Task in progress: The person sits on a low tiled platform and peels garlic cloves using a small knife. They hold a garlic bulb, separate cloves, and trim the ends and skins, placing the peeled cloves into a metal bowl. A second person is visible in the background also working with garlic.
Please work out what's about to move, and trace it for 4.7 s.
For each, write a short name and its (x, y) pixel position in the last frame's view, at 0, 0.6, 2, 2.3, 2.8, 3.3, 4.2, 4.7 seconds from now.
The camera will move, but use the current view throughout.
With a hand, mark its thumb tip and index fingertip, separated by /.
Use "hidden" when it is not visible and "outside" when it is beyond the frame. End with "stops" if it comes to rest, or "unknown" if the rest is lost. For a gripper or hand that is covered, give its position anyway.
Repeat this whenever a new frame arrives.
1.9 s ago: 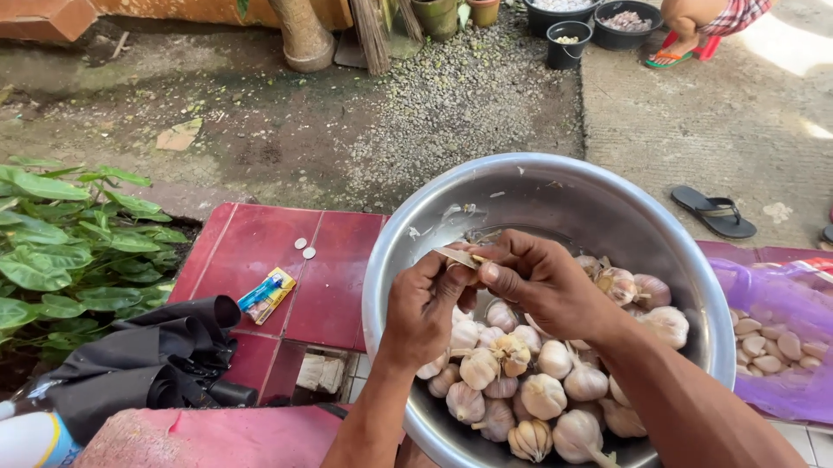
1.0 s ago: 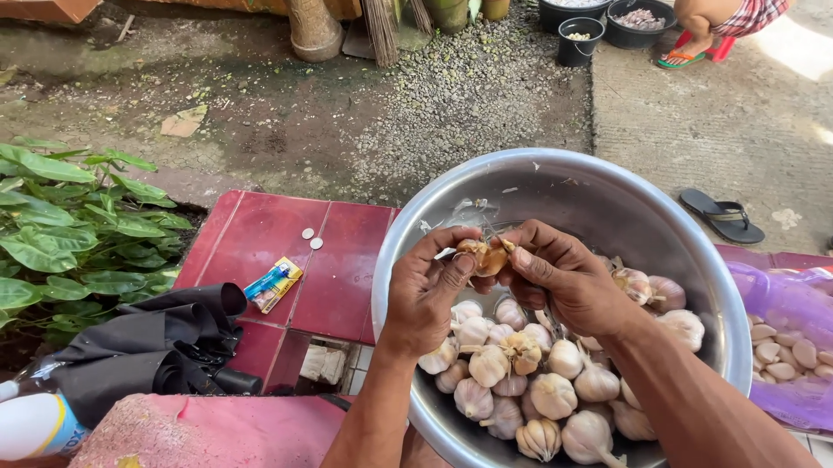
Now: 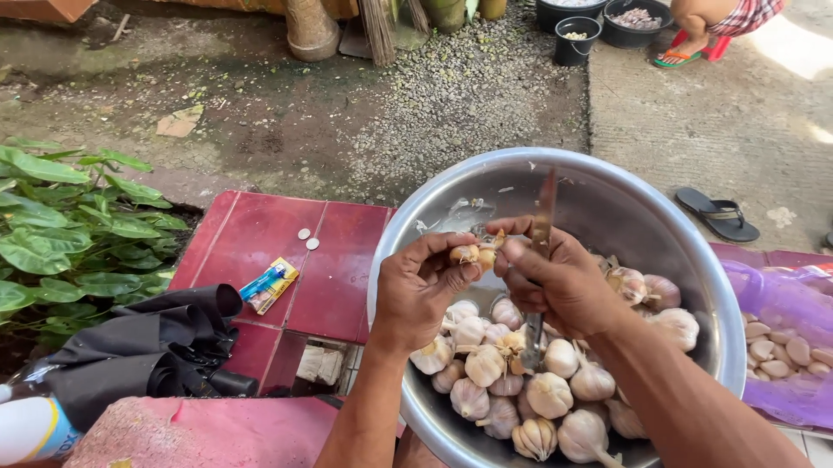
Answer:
small knife: (539, 266) (526, 263) (498, 269) (500, 273) (498, 276) (493, 272) (491, 280) (489, 284)
garlic clove: (479, 255) (480, 259) (457, 264) (460, 266) (461, 258) (473, 266) (460, 255) (457, 256)
left hand: (477, 267)/(470, 238) (474, 265)/(470, 245) (447, 242)/(466, 236) (445, 244)/(463, 244) (451, 247)/(460, 243) (467, 261)/(471, 263) (446, 249)/(456, 242) (439, 246)/(451, 243)
right hand: (509, 246)/(494, 233) (479, 271)/(481, 247) (493, 278)/(477, 232) (489, 281)/(469, 240) (481, 275)/(455, 237) (499, 276)/(480, 252) (492, 289)/(471, 244) (487, 294)/(466, 250)

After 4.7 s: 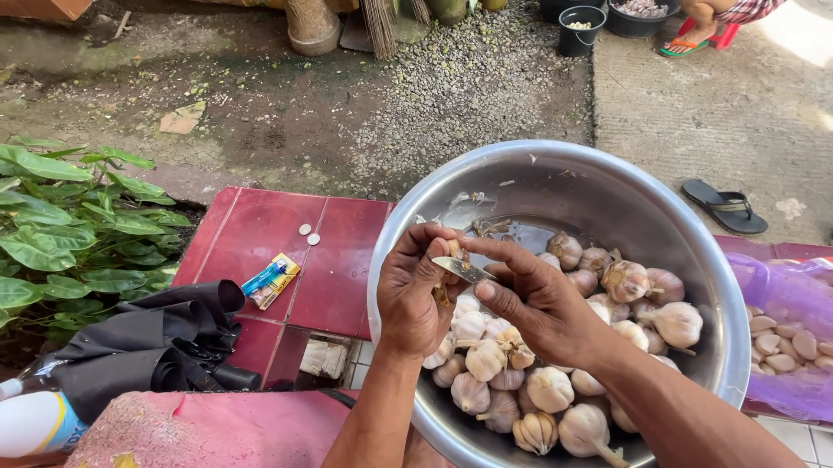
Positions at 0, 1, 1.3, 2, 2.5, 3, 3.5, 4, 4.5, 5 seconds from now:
small knife: (487, 278) (483, 274) (506, 300) (525, 274) (519, 273) (521, 265) (523, 262) (714, 238) (761, 286) (514, 252)
garlic clove: (454, 251) (469, 266) (461, 265) (460, 240) (472, 246) (474, 242) (480, 244) (649, 263) hidden hidden
left hand: (436, 241)/(448, 237) (453, 258)/(463, 251) (446, 248)/(454, 234) (461, 252)/(458, 239) (470, 258)/(473, 246) (470, 247)/(471, 248) (468, 244)/(476, 245) (451, 269)/(456, 227) (459, 256)/(461, 235) (445, 235)/(447, 224)
right hand: (485, 289)/(463, 244) (498, 285)/(481, 263) (502, 273)/(485, 257) (514, 225)/(495, 213) (501, 229)/(489, 227) (481, 253)/(481, 241) (484, 258)/(480, 240) (659, 273)/(645, 270) (738, 295)/(763, 314) (469, 247)/(464, 230)

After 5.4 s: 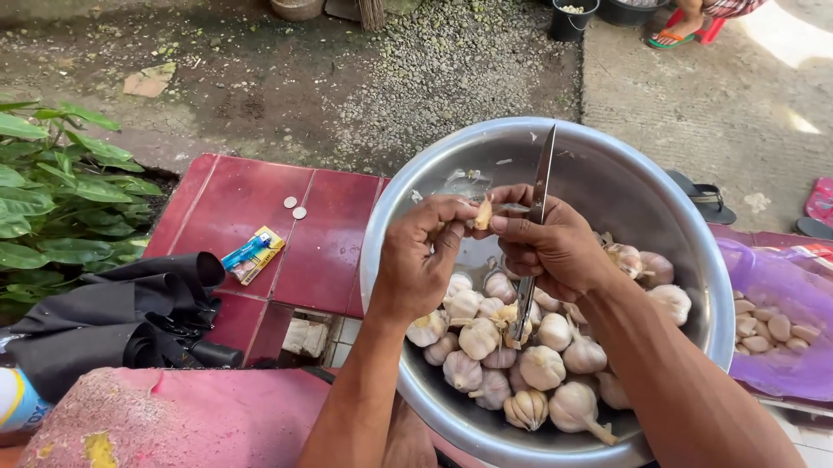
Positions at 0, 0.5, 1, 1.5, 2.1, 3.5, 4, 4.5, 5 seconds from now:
garlic clove: (483, 214) (488, 221) (489, 218) (488, 231) (491, 225) (486, 232) (480, 233) (479, 224) (496, 225)
left hand: (459, 220)/(473, 216) (475, 227)/(479, 221) (473, 227)/(474, 232) (478, 233)/(480, 232) (466, 226)/(473, 237) (490, 238)/(480, 213) (459, 219)/(472, 231) (465, 224)/(467, 228) (480, 233)/(481, 237)
right hand: (492, 224)/(490, 202) (492, 233)/(497, 218) (499, 219)/(501, 211) (495, 223)/(496, 214) (487, 234)/(491, 223) (487, 250)/(495, 226) (489, 255)/(495, 229) (488, 252)/(492, 230) (506, 215)/(499, 223)

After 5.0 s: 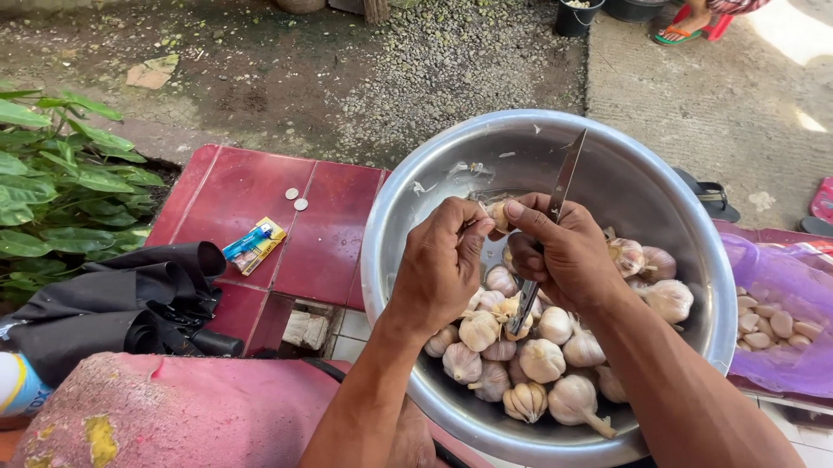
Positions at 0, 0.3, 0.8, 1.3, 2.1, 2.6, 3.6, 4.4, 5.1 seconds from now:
small knife: (547, 230) (546, 232) (533, 242) (537, 240) (535, 244) (533, 239) (547, 231) (557, 231) (777, 274)
garlic clove: (498, 214) (500, 218) (490, 219) (490, 217) (482, 220) (485, 222) (496, 215) (508, 194) (688, 254)
left hand: (483, 221)/(484, 226) (463, 209)/(478, 209) (480, 216)/(483, 222) (451, 202)/(467, 199) (464, 210)/(471, 215) (471, 221)/(483, 221) (483, 226)/(483, 227) (462, 204)/(460, 198) (466, 222)/(466, 204)
right hand: (509, 205)/(501, 213) (511, 208)/(503, 219) (497, 230)/(478, 224) (497, 224)/(485, 203) (493, 238)/(486, 217) (491, 238)/(487, 222) (511, 225)/(499, 203) (523, 202)/(508, 193) (697, 263)/(675, 257)

